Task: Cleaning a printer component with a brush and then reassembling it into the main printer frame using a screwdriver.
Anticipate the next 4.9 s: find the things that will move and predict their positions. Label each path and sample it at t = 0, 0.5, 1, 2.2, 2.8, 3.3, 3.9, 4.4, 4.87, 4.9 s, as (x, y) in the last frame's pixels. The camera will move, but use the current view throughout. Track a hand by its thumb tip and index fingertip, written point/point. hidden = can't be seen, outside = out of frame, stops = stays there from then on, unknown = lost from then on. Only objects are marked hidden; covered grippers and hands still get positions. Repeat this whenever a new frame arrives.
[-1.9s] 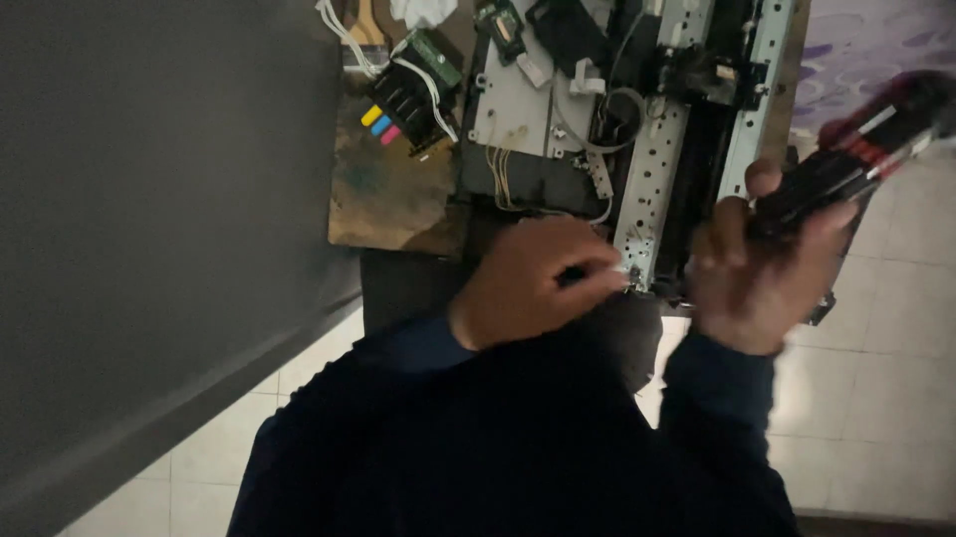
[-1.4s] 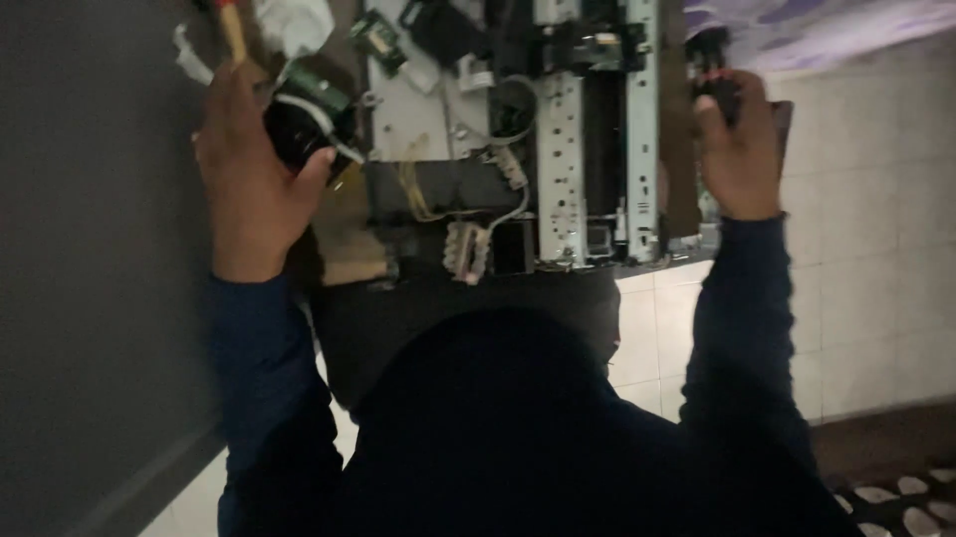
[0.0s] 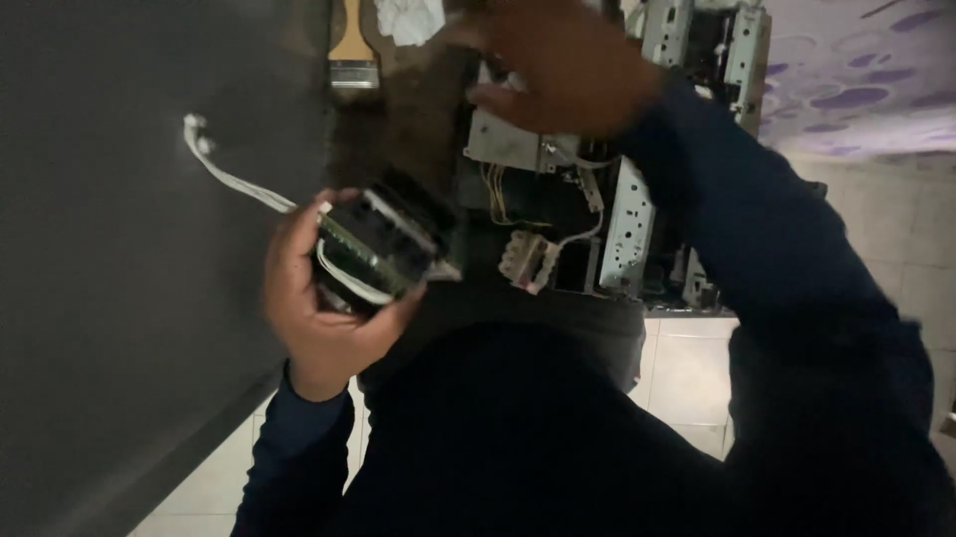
black printer carriage with circuit board and white wires: (381, 246) (360, 280) (360, 224) (587, 222) (610, 207) (611, 203) (595, 192) (588, 178) stops
wooden paintbrush with red handle tip: (353, 45) (345, 77) hidden (787, 225) (806, 227) (826, 230) (800, 220) (792, 249) (751, 227) (739, 232)
left hand: (408, 278)/(323, 201) (370, 332)/(320, 229) (358, 286)/(303, 209) (581, 260)/(597, 160) (597, 241)/(623, 157) (599, 230)/(631, 148) (579, 225)/(612, 136) (572, 200)/(595, 120) stops
right hand: (466, 85)/(448, 53) (351, 54)/(349, 52) unknown

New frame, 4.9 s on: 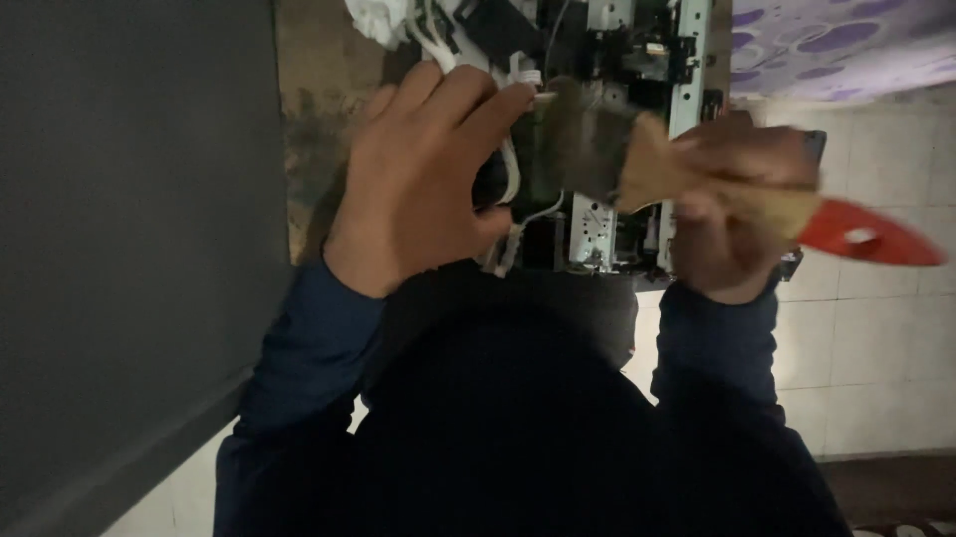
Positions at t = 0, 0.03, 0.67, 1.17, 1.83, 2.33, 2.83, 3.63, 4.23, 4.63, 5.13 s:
black printer carriage with circuit board and white wires: (523, 152) (519, 150) (493, 169) (508, 176) (494, 171) (497, 175) (500, 172) (527, 198) (559, 252) (553, 251) (550, 229)
wooden paintbrush with red handle tip: (702, 186) (689, 193) (700, 191) (688, 258) (662, 286) (732, 226) (648, 256) (727, 248) (757, 166) (720, 196) (810, 156)
left hand: (522, 180)/(524, 94) (518, 180)/(518, 92) (480, 204)/(484, 106) (497, 209)/(499, 116) (479, 207)/(475, 116) (495, 210)/(494, 124) (506, 206)/(508, 118) (512, 212)/(549, 166) (579, 299)/(604, 310) (576, 296)/(602, 307) (540, 280)/(541, 263)
right hand: (685, 198)/(676, 170) (684, 204)/(679, 183) (692, 220)/(701, 219) (713, 254)/(711, 259) (649, 270)/(649, 268) (709, 188)/(731, 173) (655, 239)/(666, 231) (788, 192)/(782, 192) (783, 119)/(778, 126) (767, 167)/(746, 162) (860, 117)/(834, 116)

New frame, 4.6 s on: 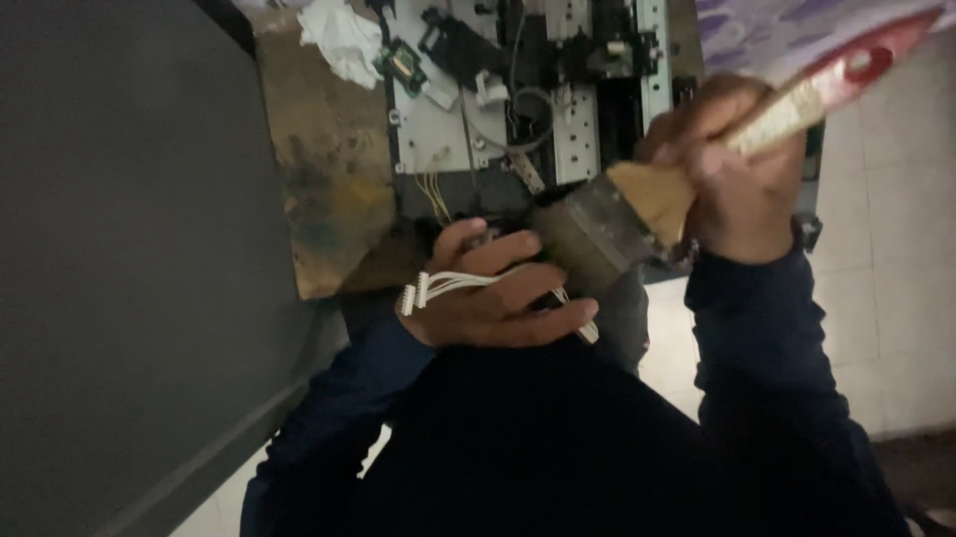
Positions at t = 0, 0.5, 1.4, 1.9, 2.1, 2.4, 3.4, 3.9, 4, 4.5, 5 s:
black printer carriage with circuit board and white wires: (535, 254) (525, 232) (464, 190) (474, 194) (471, 201) (466, 197) (236, 314) (290, 271) (307, 271) stops
wooden paintbrush with red handle tip: (695, 179) (772, 128) (705, 134) (681, 197) (683, 182) (670, 198) (295, 168) stops
translucent white ink damper assembly: (491, 262) (491, 262) (491, 262) (491, 262) (491, 262) (491, 262) (491, 262) (491, 262) (491, 262) (487, 272) (449, 282)
left hand: (565, 295)/(586, 302) (524, 283)/(518, 266) (463, 239)/(431, 144) (467, 219)/(453, 167) (466, 221)/(459, 171) (462, 220)/(451, 174) (243, 371)/(190, 270) (290, 325)/(246, 234) (309, 323)/(259, 227) (293, 322)/(264, 232) (299, 323)/(263, 235)
right hand: (729, 144)/(708, 142) (801, 84)/(783, 86) (716, 116)/(718, 115) (746, 200)/(708, 179) (678, 234)/(658, 217) (741, 162)/(736, 143) unknown

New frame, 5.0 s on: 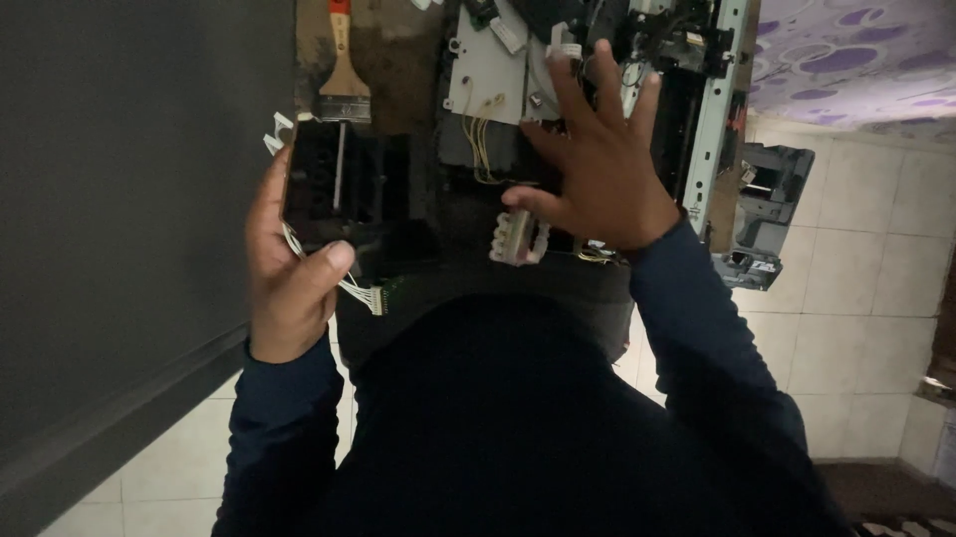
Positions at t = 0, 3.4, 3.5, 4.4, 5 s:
black printer carriage with circuit board and white wires: (356, 194) (417, 203) (408, 195) (417, 215) (421, 205)
left hand: (346, 244)/(310, 133) (396, 247)/(375, 147) (404, 236)/(376, 143) (412, 255)/(386, 166) (413, 245)/(386, 154)

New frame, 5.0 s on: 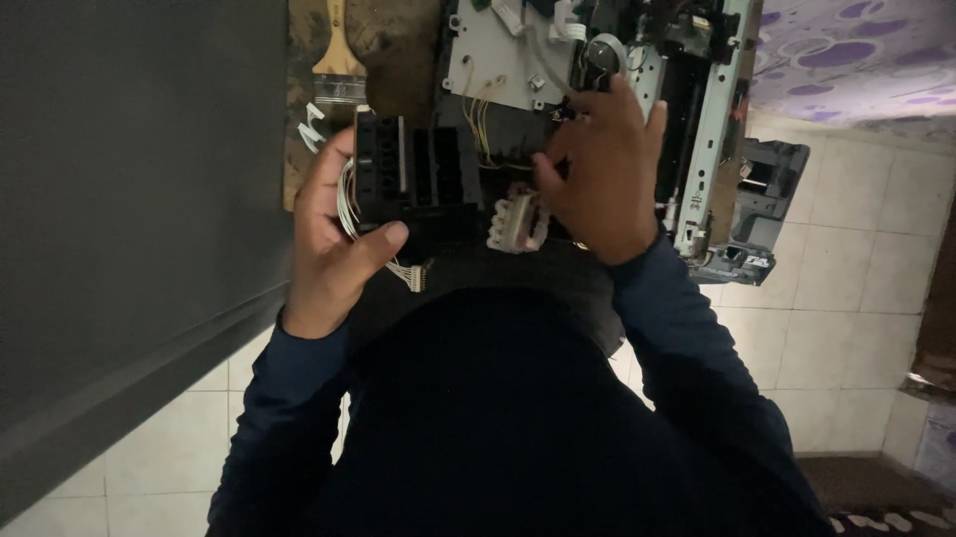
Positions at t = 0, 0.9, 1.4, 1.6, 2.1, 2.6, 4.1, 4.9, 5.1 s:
black printer carriage with circuit board and white wires: (415, 179) (431, 173) (445, 163) (447, 162) (455, 162) (468, 164) (506, 194) (503, 193) (507, 186)
translucent white ink damper assembly: (517, 221) (525, 210) (566, 216) (587, 211) (578, 214) (616, 193) (597, 187) (593, 186) (589, 185)
left hand: (407, 220)/(379, 124) (419, 209)/(392, 121) (435, 201)/(411, 113) (438, 199)/(414, 112) (440, 196)/(416, 111) (458, 198)/(442, 119) (521, 229)/(519, 143) (521, 233)/(516, 145) (526, 219)/(538, 160)
right hand: (538, 159)/(553, 167) (524, 237)/(558, 176) (572, 248)/(589, 189) (598, 244)/(607, 186) (601, 232)/(609, 191) (616, 234)/(618, 135) (570, 232)/(612, 102) (558, 233)/(620, 96) (553, 238)/(619, 98)

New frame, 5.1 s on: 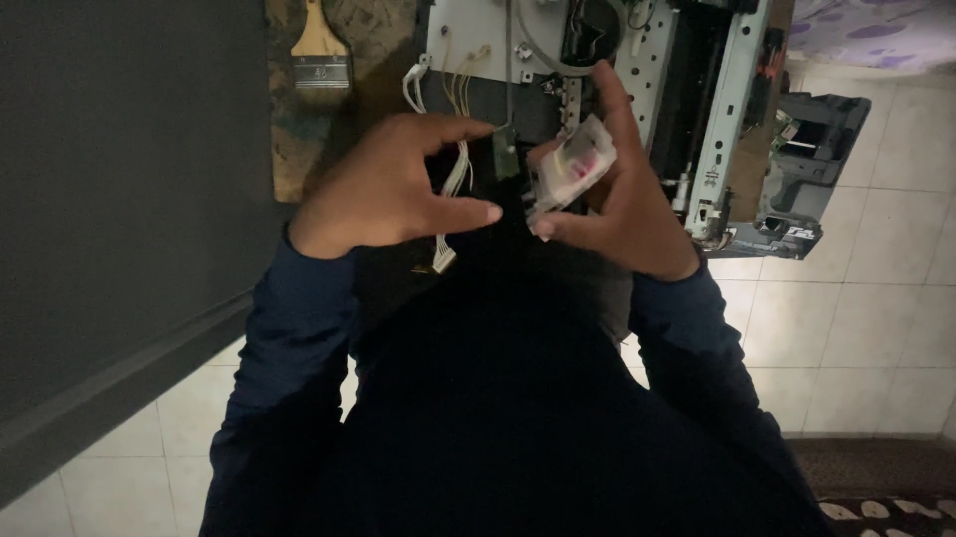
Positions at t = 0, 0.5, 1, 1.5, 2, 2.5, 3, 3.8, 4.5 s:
black printer carriage with circuit board and white wires: (478, 176) (485, 170) (507, 169) (501, 177) (515, 126) (508, 123) (480, 111) (465, 88) (475, 56)
translucent white ink damper assembly: (571, 172) (578, 149) (591, 119) (581, 112) (610, 72) (619, 71) (598, 102) (571, 113) (584, 76)
left hand: (498, 212)/(513, 145) (495, 175)/(507, 115) (503, 152)/(500, 94) (492, 137)/(465, 74) (461, 235)/(454, 203) (511, 230)/(516, 214) (517, 191)/(468, 134) (508, 149)/(417, 94) (525, 102)/(444, 36)
right hand: (533, 230)/(604, 69) (566, 204)/(608, 104) (490, 251)/(575, 157) (496, 225)/(562, 151) (507, 205)/(599, 116) (499, 202)/(600, 115) (513, 236)/(564, 145) (519, 254)/(546, 154) (609, 177)/(622, 158)

